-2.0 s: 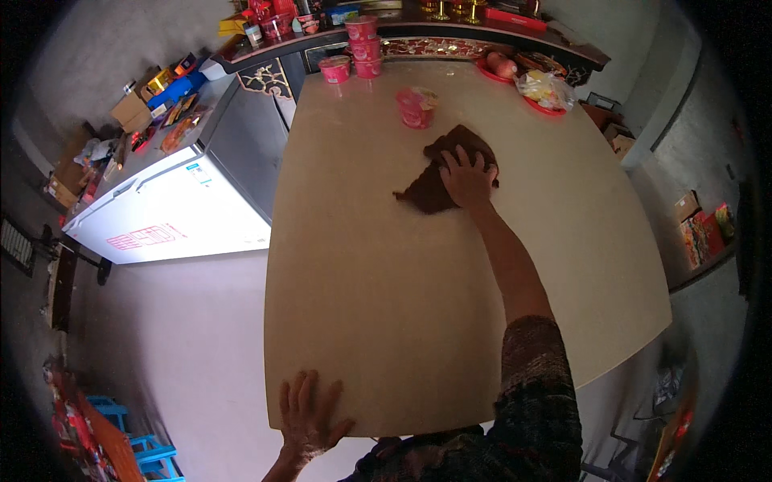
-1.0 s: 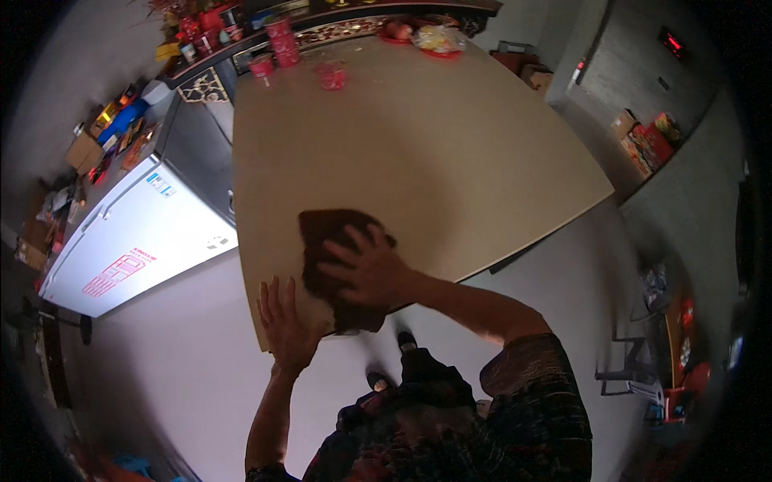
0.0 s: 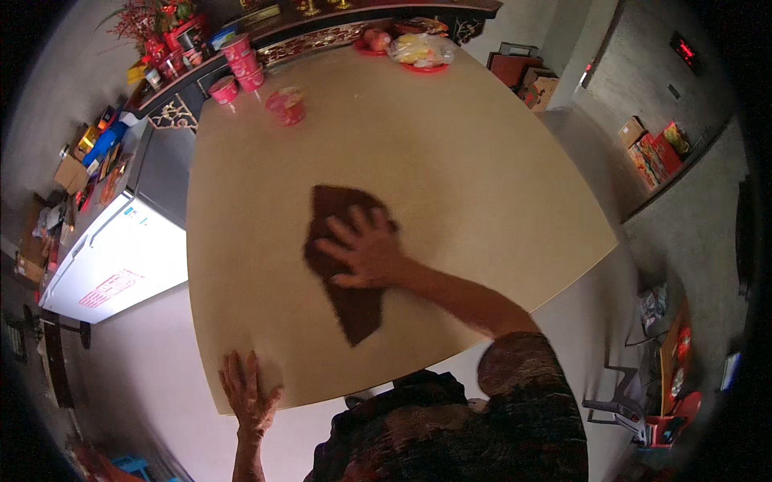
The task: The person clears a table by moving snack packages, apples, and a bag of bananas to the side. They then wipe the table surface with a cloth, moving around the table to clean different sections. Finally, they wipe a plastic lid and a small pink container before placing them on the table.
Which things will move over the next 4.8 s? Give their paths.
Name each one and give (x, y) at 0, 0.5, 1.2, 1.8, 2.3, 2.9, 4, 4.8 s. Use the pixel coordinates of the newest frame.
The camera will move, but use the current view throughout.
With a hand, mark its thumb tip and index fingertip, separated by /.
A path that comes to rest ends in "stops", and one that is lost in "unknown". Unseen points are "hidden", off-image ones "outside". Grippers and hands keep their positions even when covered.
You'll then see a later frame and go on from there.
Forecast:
dark brown cloth: (350, 255) (344, 186) (551, 194) (560, 251) (374, 308) (233, 312) (225, 260) (244, 151)
left hand: (285, 387)/(253, 355) (313, 346)/(297, 309) (304, 344)/(291, 307) (292, 364)/(275, 326) (254, 391)/(233, 355) (258, 408)/(232, 370) (177, 299)/(177, 282) (221, 156)/(219, 137)
right hand: (337, 281)/(325, 243) (328, 199)/(325, 172) (539, 189)/(551, 175) (551, 248)/(567, 231) (357, 317)/(366, 282) (230, 338)/(216, 308) (217, 281)/(214, 259) (236, 158)/(241, 138)

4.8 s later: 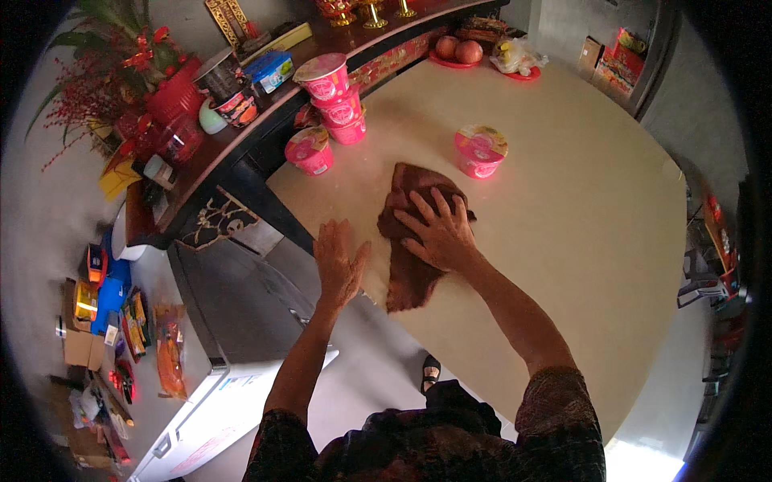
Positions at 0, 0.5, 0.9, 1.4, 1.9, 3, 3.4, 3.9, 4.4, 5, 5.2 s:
dark brown cloth: (419, 229) (409, 144) (381, 193) (300, 197) (336, 218) (533, 168) (441, 212) (477, 174) (426, 203) (463, 163) (479, 174)
pink instant noodle cup: (480, 152) (480, 152) (480, 152) (480, 152) (480, 152) (484, 157) (467, 198) (479, 202) (470, 197) (471, 204) (474, 206)
left hand: (369, 249)/(346, 223) (384, 249)/(355, 216) (381, 242)/(344, 211) (303, 250)/(289, 235) (333, 242)/(315, 217) (495, 183)/(469, 150) (470, 232)/(451, 203) (499, 226)/(475, 183) (483, 230)/(474, 205) (493, 222)/(469, 185) (489, 230)/(470, 186)
right hand: (407, 243)/(401, 214) (396, 150)/(398, 130) (372, 216)/(362, 193) (304, 222)/(291, 203) (337, 255)/(325, 232) (548, 164)/(552, 152) (444, 231)/(437, 211) (489, 186)/(484, 167) (440, 227)/(427, 209) (474, 165)/(476, 165) (488, 174)/(479, 175)

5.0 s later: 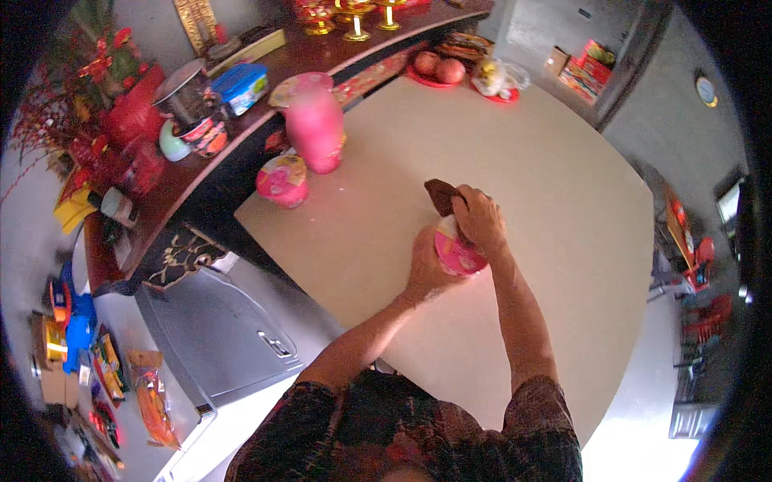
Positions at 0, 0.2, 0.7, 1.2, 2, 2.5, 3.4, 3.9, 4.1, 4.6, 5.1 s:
dark brown cloth: (444, 198) (462, 211) (478, 249) (480, 265) (461, 294) (457, 234) (480, 289) (478, 246) (460, 291) (447, 312) (368, 295)
pink instant noodle cup: (458, 248) (460, 249) (445, 245) (452, 246) (450, 237) (445, 258) (458, 239) (453, 243) (440, 230) (457, 237) (448, 245)
left hand: (476, 261)/(455, 226) (472, 268)/(454, 225) (451, 264)/(444, 225) (448, 271)/(443, 223) (460, 269)/(441, 216) (475, 279)/(470, 225) (471, 277)/(468, 224) (439, 238)/(430, 213) (427, 228)/(420, 209) (454, 230)/(447, 217) (320, 263)/(299, 248)
right hand: (456, 200)/(457, 199) (471, 211)/(460, 211) (481, 245)/(475, 232) (458, 266)/(457, 255) (469, 288)/(469, 281) (476, 249)/(460, 227) (494, 290)/(482, 279) (478, 237)/(471, 236) (464, 278)/(461, 270) (452, 303)/(444, 288) (384, 300)/(369, 289)

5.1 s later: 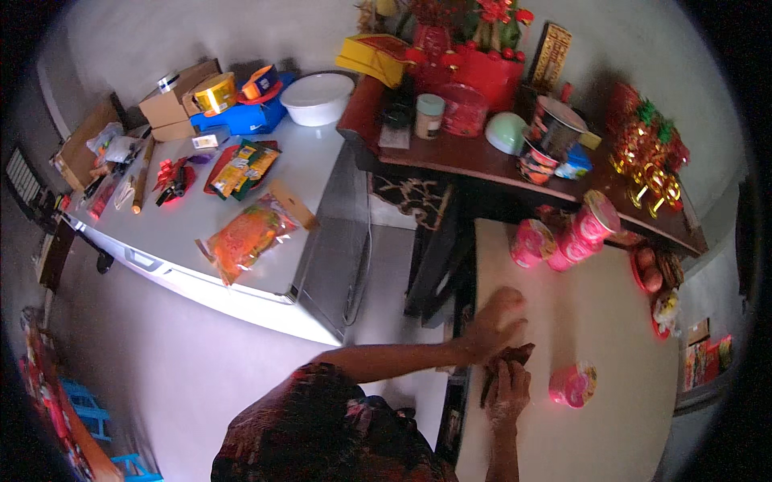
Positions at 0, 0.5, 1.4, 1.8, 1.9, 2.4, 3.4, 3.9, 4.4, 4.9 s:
dark brown cloth: (507, 365) (517, 327) (521, 331) (524, 335) (527, 326) (517, 325) stops
round white plastic tub: (317, 101) (317, 101) (320, 114) (310, 141) (310, 144) (275, 144) (342, 278) (343, 353) (379, 399) (363, 404)
round clear plastic lid: (317, 90) (317, 90) (322, 108) (312, 140) (312, 143) (277, 143) (333, 274) (338, 353) (377, 403) (361, 409)
left hand: (518, 319)/(518, 297) (314, 125)/(305, 124) (320, 137)/(323, 127) (287, 179)/(296, 169) (280, 187)/(290, 174) (252, 203)/(256, 186) (260, 193)/(289, 178) (384, 288)/(404, 287) (417, 334)/(432, 331) (382, 339)/(395, 337)
right hand: (502, 377)/(506, 362) (518, 340)/(526, 322) (521, 346)/(530, 327) (520, 341)/(536, 328) (522, 336)/(542, 320) (350, 241)/(361, 216) (416, 256)/(413, 249) (427, 328)/(425, 320) (463, 365)/(462, 361) (450, 393)/(453, 386)

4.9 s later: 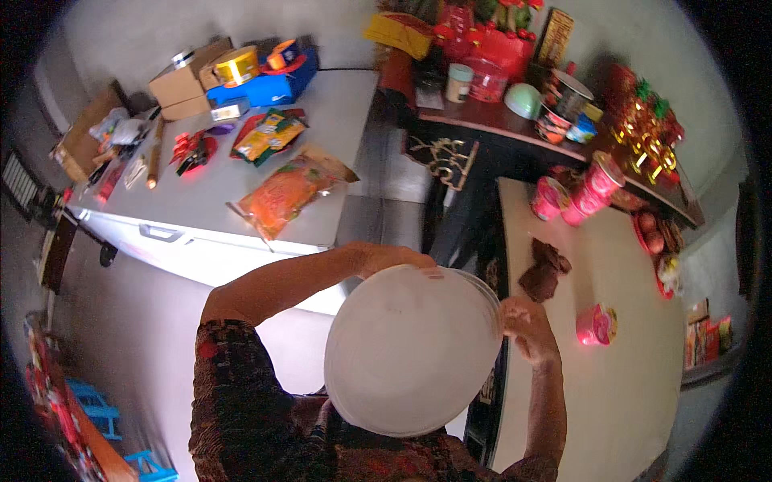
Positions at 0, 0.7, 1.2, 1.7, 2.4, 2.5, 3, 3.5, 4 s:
dark brown cloth: (544, 270) (544, 270) (544, 270) (544, 270) (544, 270) (544, 270) (543, 254) (606, 348) (606, 319)
round white plastic tub: (411, 351) (365, 255) (324, 91) (337, 79) (351, 82) stops
round clear plastic lid: (415, 351) (441, 346) (481, 284) (531, 382) (593, 406) (594, 400) stops
left hand: (430, 278)/(436, 281) (320, 200)/(338, 194) (295, 81)/(288, 97) (321, 73)/(309, 79) (311, 69)/(297, 61) (319, 68)/(304, 57) (556, 258)/(565, 236) (574, 341)/(590, 289) (583, 351)/(600, 314)
right hand: (500, 322)/(500, 317) (500, 360)/(497, 341) (512, 358)/(526, 342) (535, 475)/(544, 469) (560, 423)/(577, 414) (552, 409)/(578, 400) (510, 272)/(524, 257) (592, 347)/(609, 342) (615, 313)/(615, 317)

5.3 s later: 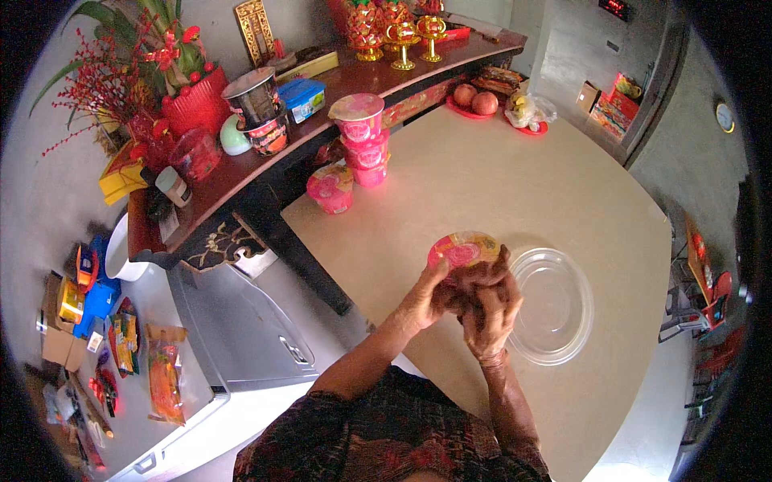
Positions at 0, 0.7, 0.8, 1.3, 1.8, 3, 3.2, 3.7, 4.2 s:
dark brown cloth: (473, 287) (500, 285) (488, 306) (488, 256) (527, 302) (519, 279) (537, 270) (538, 273) (562, 287)
pink instant noodle cup: (461, 257) (468, 282) (461, 270) (469, 282) (435, 245) (428, 243) stops
round clear plastic lid: (545, 305) (545, 305) (545, 305) (545, 305) (545, 305) (546, 317) (538, 327) (537, 326) (528, 310)
left hand: (441, 263)/(466, 256) (440, 266)/(465, 244) (435, 256)/(450, 235) (456, 253)/(466, 242) (409, 224)/(419, 221) (495, 272)/(506, 272) (502, 287)/(507, 288) (504, 287)/(506, 277) (498, 296)/(495, 267)
right hand: (475, 298)/(483, 282) (508, 276)/(498, 270) (498, 294)/(488, 289) (480, 288)/(484, 268) (508, 311)/(526, 295) (502, 290)/(511, 272) (538, 276)/(549, 263) (534, 290)/(541, 269) (560, 301)/(567, 284)

